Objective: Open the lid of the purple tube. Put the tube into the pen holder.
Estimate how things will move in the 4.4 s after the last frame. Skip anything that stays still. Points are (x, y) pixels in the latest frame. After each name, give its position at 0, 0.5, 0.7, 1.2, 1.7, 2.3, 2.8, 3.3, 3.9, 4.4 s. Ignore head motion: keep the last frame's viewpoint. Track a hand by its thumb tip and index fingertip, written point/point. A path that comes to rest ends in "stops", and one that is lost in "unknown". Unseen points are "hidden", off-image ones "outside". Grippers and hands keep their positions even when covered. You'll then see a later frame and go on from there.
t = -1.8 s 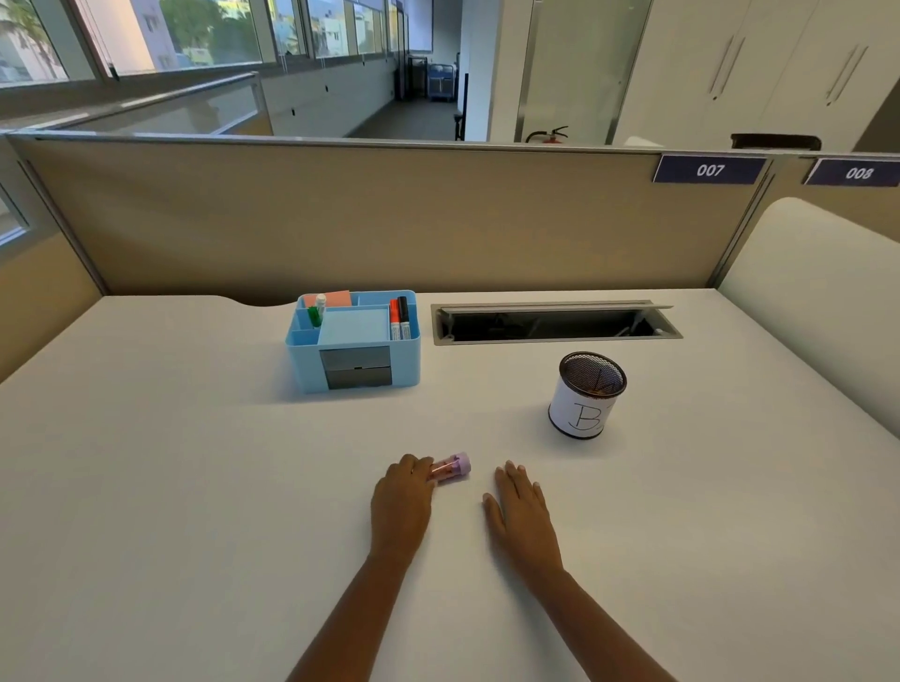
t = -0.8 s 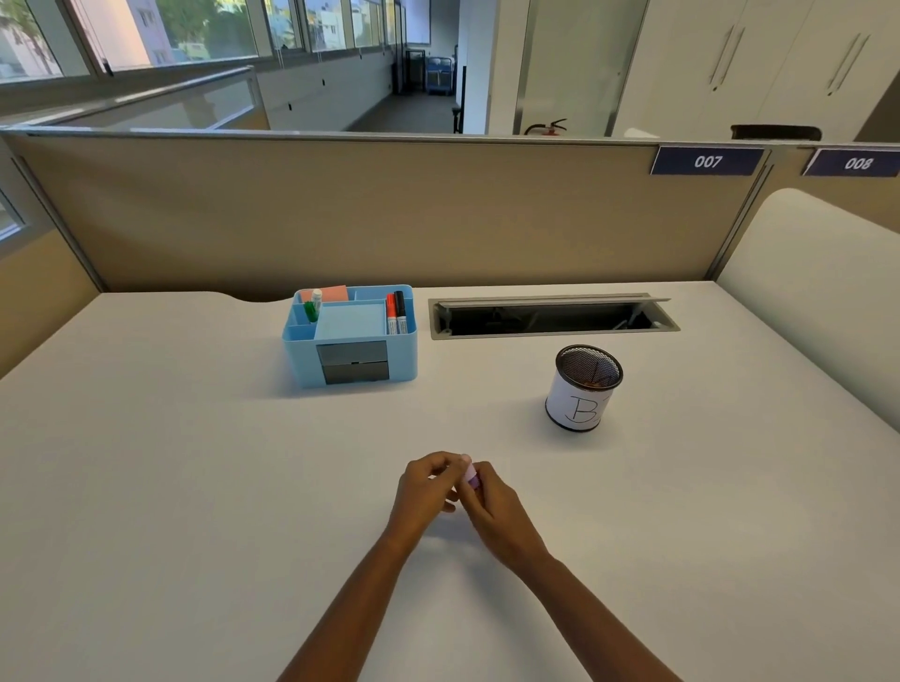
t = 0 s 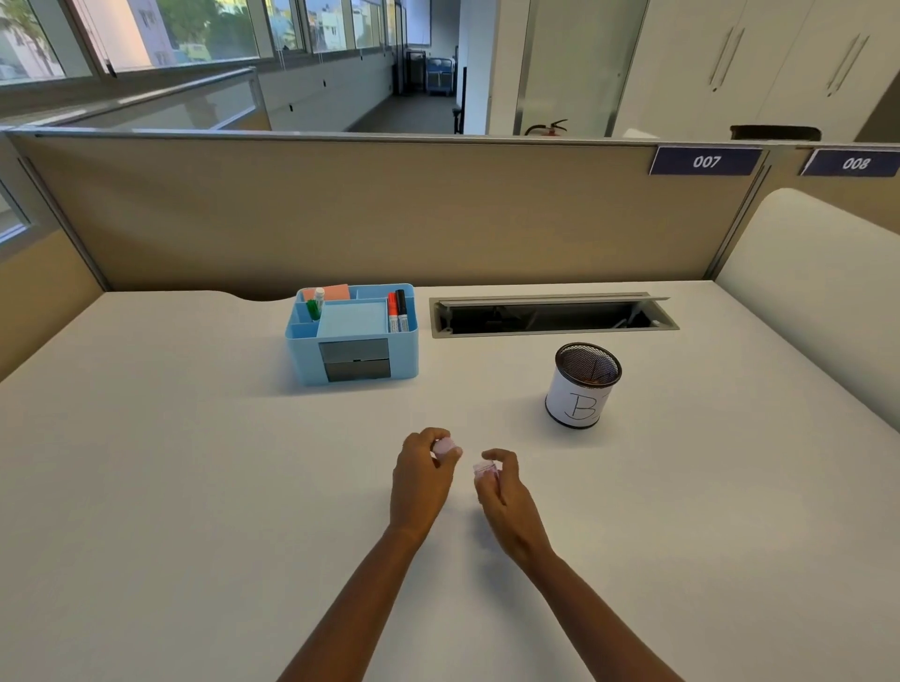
translucent purple tube: (487, 470) (536, 446) (578, 418) (626, 361) (615, 358) (614, 362) (616, 361) (601, 361) (610, 359) (608, 354)
small purple tube lid: (444, 447) (444, 458) (444, 463) (444, 473) stops
left hand: (450, 438)/(443, 429) (445, 467)/(450, 457) (476, 469)/(461, 445) (568, 412)/(519, 377) (604, 407)/(559, 366) (607, 386)/(562, 345) (598, 389)/(568, 358) (610, 395)/(551, 355) (605, 392)/(557, 355) (603, 390)/(554, 355)
right hand: (480, 467)/(479, 456) (528, 452)/(529, 429) (567, 421)/(573, 402) (618, 361)/(627, 352) (614, 356)/(614, 347) (607, 360)/(614, 350) (615, 353)/(623, 337) (611, 348)/(620, 340) (622, 345)/(628, 335) (620, 342)/(630, 331)

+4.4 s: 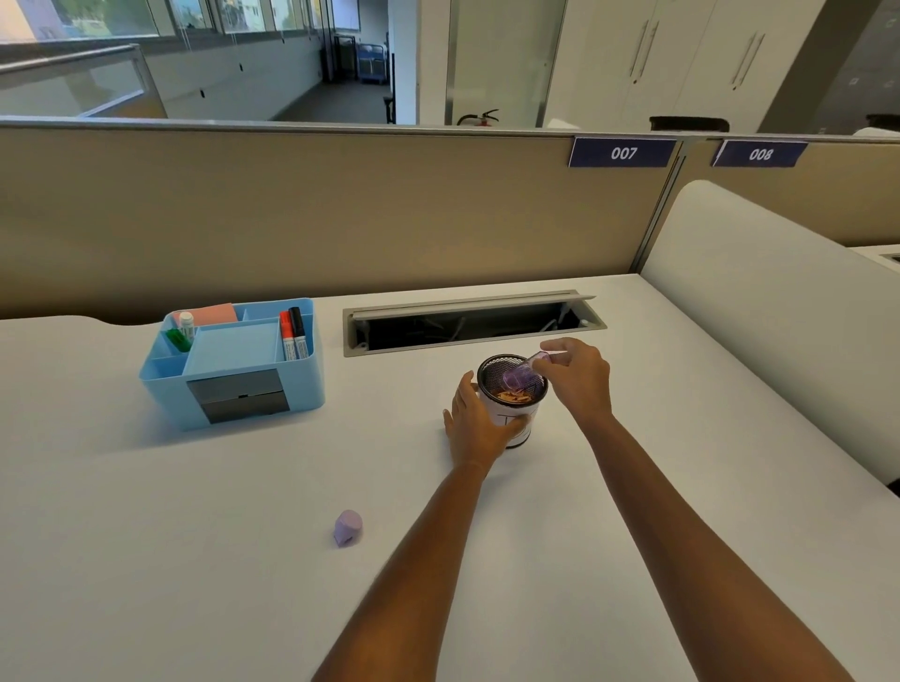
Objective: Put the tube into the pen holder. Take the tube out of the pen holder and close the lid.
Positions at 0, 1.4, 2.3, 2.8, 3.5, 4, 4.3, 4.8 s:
translucent purple tube: (527, 370) (540, 378) (491, 371) (402, 416) (322, 475) (336, 504) (339, 513) (352, 515)
small purple tube lid: (347, 527) (347, 527) (347, 527) (356, 512) (369, 491) (364, 488) (363, 498) (370, 499)
left hand: (526, 409)/(473, 372) (501, 420)/(463, 379) (477, 399)/(470, 383) (401, 417)/(398, 405) (326, 480)/(313, 455) (338, 509)/(330, 482) (346, 518)/(338, 488) (362, 519)/(346, 488)
right hand: (538, 358)/(549, 343) (547, 365)/(543, 352) (515, 378)/(510, 383) (423, 452)/(417, 458) (353, 495)/(365, 482) (369, 492)/(359, 468) (366, 505)/(354, 479) (379, 476)/(367, 499)

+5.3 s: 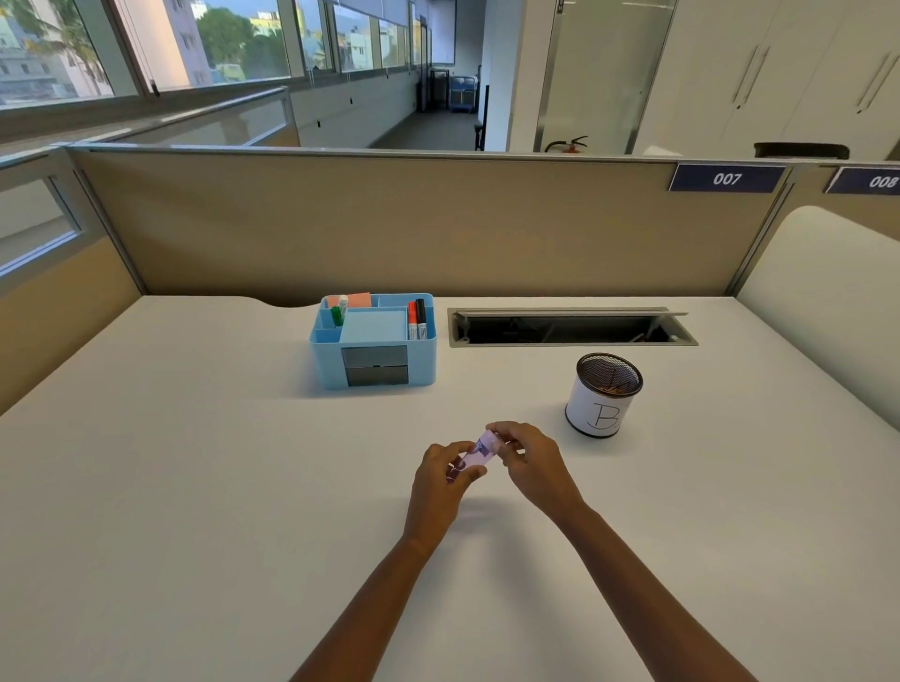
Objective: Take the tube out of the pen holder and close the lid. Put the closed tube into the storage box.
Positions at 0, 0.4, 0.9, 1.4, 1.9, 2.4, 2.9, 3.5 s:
translucent purple tube: (474, 458) (479, 454) (484, 468) (475, 459) (450, 426) (397, 332) (384, 332) (378, 334)
small purple tube lid: (489, 442) (486, 427) (487, 432) (475, 432) (429, 407) (379, 329) (367, 332) (360, 333)
left hand: (479, 461)/(465, 438) (479, 448)/(474, 436) (483, 452)/(485, 447) (474, 449)/(477, 445) (440, 427)/(436, 419) (415, 431)/(389, 401) (396, 408)/(384, 432) (392, 431)/(378, 410)
right hand: (494, 435)/(486, 426) (467, 477)/(486, 415) (477, 494)/(488, 425) (465, 481)/(477, 415) (438, 428)/(447, 409) (397, 340)/(401, 322) (392, 338)/(387, 321) (402, 349)/(382, 318)

